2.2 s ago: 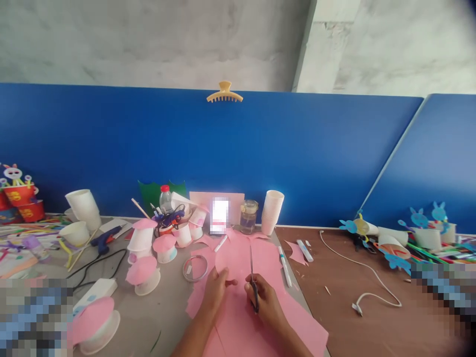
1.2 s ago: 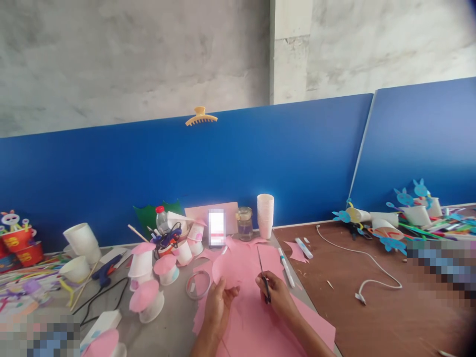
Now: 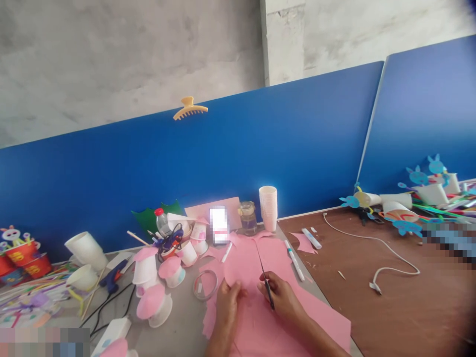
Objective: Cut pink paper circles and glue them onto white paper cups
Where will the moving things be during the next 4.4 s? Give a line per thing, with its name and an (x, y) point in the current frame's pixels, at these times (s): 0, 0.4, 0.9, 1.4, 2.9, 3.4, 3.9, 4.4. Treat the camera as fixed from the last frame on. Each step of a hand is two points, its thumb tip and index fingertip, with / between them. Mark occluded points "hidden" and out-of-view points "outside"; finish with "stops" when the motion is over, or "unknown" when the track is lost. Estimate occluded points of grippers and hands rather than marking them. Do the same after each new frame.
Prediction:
pink paper circle: (239, 269) (239, 270) (236, 270) (217, 268) (244, 275) stops
left hand: (243, 278)/(239, 281) (242, 278)/(240, 278) (237, 276)/(235, 282) (223, 272)/(222, 278) (245, 280)/(243, 278) (241, 279)/(226, 266) (242, 280)/(229, 267) (245, 282)/(231, 267)
right hand: (259, 283)/(261, 283) (257, 287)/(259, 286) (257, 291)/(258, 290) (257, 287)/(261, 286) (265, 282)/(261, 274) (262, 283)/(258, 268) (260, 284)/(254, 274) (260, 286)/(253, 275)

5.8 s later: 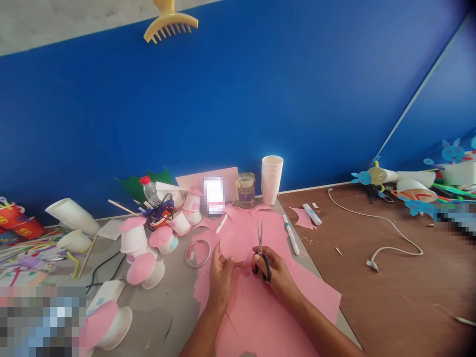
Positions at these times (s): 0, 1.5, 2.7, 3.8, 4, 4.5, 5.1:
black-handled scissors: (261, 254) (260, 255) (255, 260) (253, 264) (250, 267) (247, 275) (246, 277)
pink paper circle: (237, 245) (239, 270) (235, 243) (226, 240) (221, 241) stops
left hand: (233, 254)/(220, 240) (227, 263)/(231, 260) (231, 253)/(224, 241) (224, 250)/(217, 256) (221, 249)/(215, 257) (223, 249)/(216, 257) (225, 250)/(219, 259)
right hand: (255, 253)/(253, 250) (253, 254)/(250, 255) (246, 264)/(247, 257) (245, 269)/(244, 255) (243, 274)/(243, 265) (242, 284)/(243, 279) (243, 288)/(243, 284)

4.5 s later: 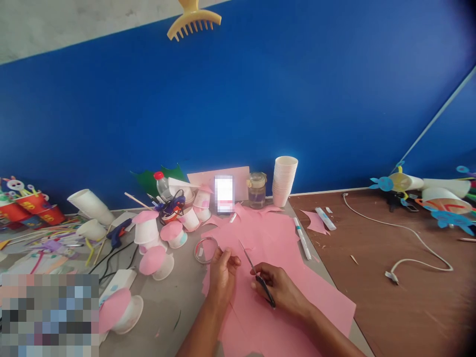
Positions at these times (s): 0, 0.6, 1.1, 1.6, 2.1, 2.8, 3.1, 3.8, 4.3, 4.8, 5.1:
black-handled scissors: (256, 275) (255, 276) (254, 277) (254, 276) (255, 277) (255, 277) (255, 276) (255, 276) (255, 276) (261, 269) (269, 252)
right hand: (251, 283)/(251, 279) (251, 287)/(252, 284) (250, 286)/(250, 283) (250, 286)/(251, 283) (249, 287)/(250, 283) (250, 285)/(250, 283) (249, 286)/(250, 283) (250, 286)/(251, 284) (250, 286)/(252, 284) (258, 274)/(258, 269) (271, 263)/(271, 248)

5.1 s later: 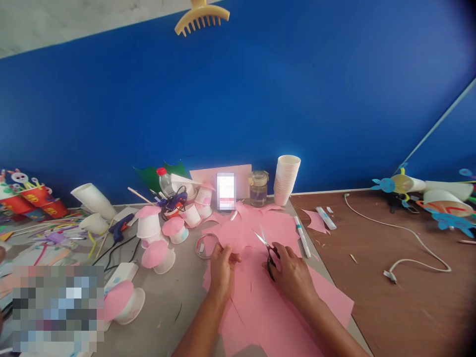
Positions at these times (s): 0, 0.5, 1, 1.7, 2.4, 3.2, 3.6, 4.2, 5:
pink paper circle: (233, 237) (236, 239) (252, 248) (256, 260) (257, 256) (257, 254) (258, 259) (245, 255) (255, 265)
left hand: (233, 244)/(227, 252) (236, 245)/(230, 253) (251, 253)/(245, 262) (260, 258)/(259, 264) (259, 258)/(254, 264) (259, 259)/(250, 267) (258, 260)/(252, 245) (246, 249)/(246, 243) (246, 256)/(246, 245)
right hand: (272, 260)/(272, 246) (277, 260)/(273, 242) (267, 255)/(267, 260) (263, 255)/(263, 269) (266, 257)/(266, 265) (267, 258)/(267, 264) (265, 259)/(264, 266) (268, 258)/(270, 266) (283, 245)/(284, 238)

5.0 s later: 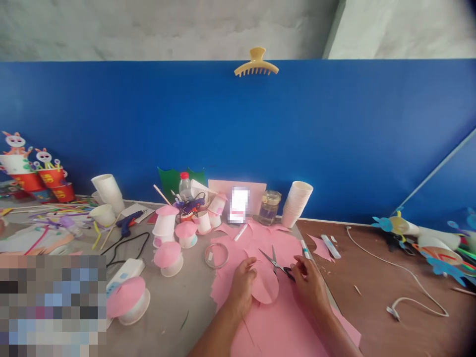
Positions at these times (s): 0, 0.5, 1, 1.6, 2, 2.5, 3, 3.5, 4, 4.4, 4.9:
white and blue glue stick: (331, 247) (331, 247) (302, 253) (267, 260) (266, 267) (290, 248) (287, 261) (288, 270) (299, 290) (295, 285) (266, 252)
left hand: (258, 270)/(257, 259) (255, 269)/(255, 256) (253, 263)/(250, 252) (262, 269)/(259, 254) (264, 273)/(265, 264) (246, 257)/(242, 252) (240, 249)/(238, 256) (242, 255)/(239, 253) (236, 256)/(237, 257) (241, 261)/(247, 266) (240, 258)/(245, 257)

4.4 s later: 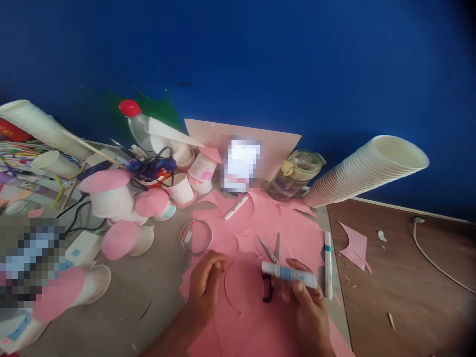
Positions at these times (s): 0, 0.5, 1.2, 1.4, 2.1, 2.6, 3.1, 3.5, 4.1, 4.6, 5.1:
pink paper circle: (242, 288) (239, 289) (253, 260) (252, 267) (243, 265) (242, 264) (242, 260) (242, 256) (244, 255) (242, 260) (243, 260)
white and blue glue stick: (290, 275) (259, 284) (289, 269) (288, 274) (273, 306) (262, 302) (256, 300) (266, 304) (261, 307) (256, 299) (263, 299)
left hand: (219, 264)/(228, 267) (216, 266)/(225, 263) (228, 264)/(236, 248) (224, 271)/(250, 260) (241, 274)/(245, 268) (238, 273)/(242, 274) (235, 266)/(237, 272) (230, 261)/(231, 261) (226, 259)/(228, 261) (230, 264)/(237, 266) (229, 263)/(237, 261)
right hand: (294, 282)/(286, 264) (253, 289)/(249, 273) (273, 266)/(283, 242) (274, 272)/(283, 245) (269, 294)/(267, 271) (258, 288)/(257, 274) (252, 285)/(249, 275) (265, 288)/(260, 282) (260, 286)/(257, 286) (254, 285)/(250, 275) (266, 285)/(261, 276)

